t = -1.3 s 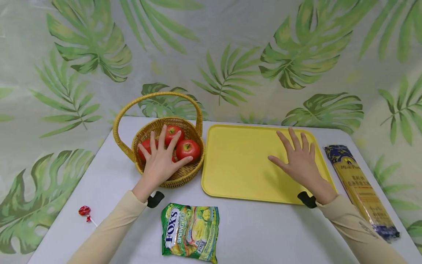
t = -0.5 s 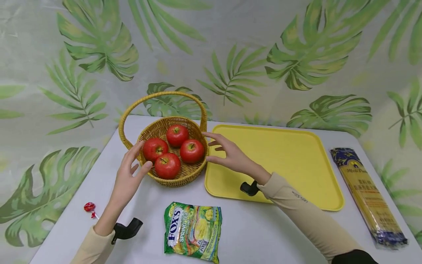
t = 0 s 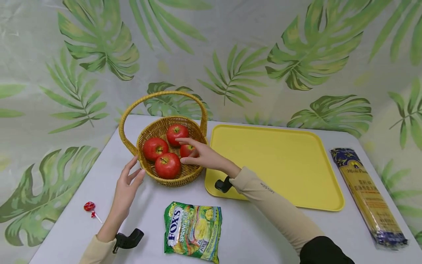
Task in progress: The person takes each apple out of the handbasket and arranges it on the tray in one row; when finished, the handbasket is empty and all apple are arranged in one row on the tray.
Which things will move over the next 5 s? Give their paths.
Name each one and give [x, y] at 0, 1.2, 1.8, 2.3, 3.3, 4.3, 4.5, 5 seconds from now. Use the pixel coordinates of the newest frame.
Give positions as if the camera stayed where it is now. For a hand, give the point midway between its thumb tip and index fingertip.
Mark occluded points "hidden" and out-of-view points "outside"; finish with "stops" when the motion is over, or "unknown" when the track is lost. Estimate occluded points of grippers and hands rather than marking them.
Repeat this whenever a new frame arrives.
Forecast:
red apple: [168, 166] [166, 167] [168, 162] [184, 150] [230, 144] [224, 152] stops
left hand: [146, 162] [155, 162] stops
right hand: [182, 150] [165, 162] [168, 159] [185, 145] [231, 140] [227, 145] [227, 139] [200, 142]

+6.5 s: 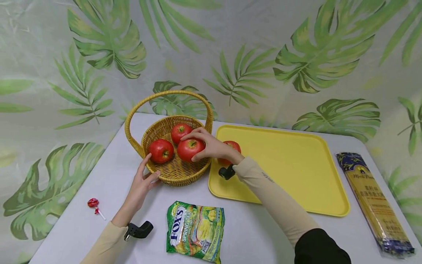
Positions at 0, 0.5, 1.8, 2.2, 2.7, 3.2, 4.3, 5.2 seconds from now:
red apple: [191, 150] [207, 144] [260, 153] [259, 156] stops
right hand: [190, 149] [207, 142] [259, 149] [257, 153] [256, 147] [220, 141] [164, 150] [164, 151]

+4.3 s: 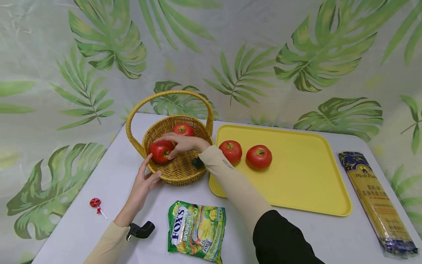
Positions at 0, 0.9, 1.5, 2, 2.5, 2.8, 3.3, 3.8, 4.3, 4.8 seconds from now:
red apple: [162, 151] [164, 153] [169, 149] [192, 140] [230, 135] [256, 136] [290, 145] [292, 161] stops
right hand: [165, 149] [165, 151] [169, 143] [195, 135] [236, 129] [262, 130] [297, 139] [297, 154] [295, 156] [295, 150]

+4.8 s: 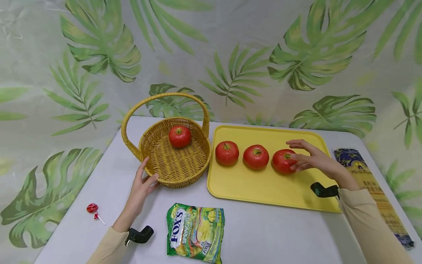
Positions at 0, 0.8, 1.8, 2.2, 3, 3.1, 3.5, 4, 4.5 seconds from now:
red apple: [179, 136] [179, 136] [179, 136] [179, 136] [180, 137] [179, 136] [176, 137] [186, 141] [221, 142]
right hand: [291, 149] [224, 143] [184, 129] [181, 130] [181, 132] [180, 132] [178, 131] [188, 135] [224, 137]

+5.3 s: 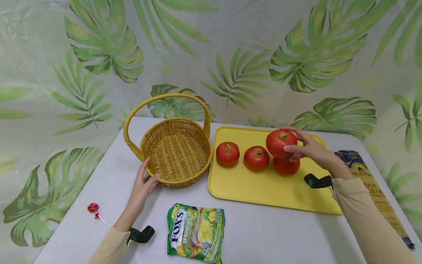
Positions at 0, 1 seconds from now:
red apple: [282, 144] [322, 162]
right hand: [284, 137] [326, 156]

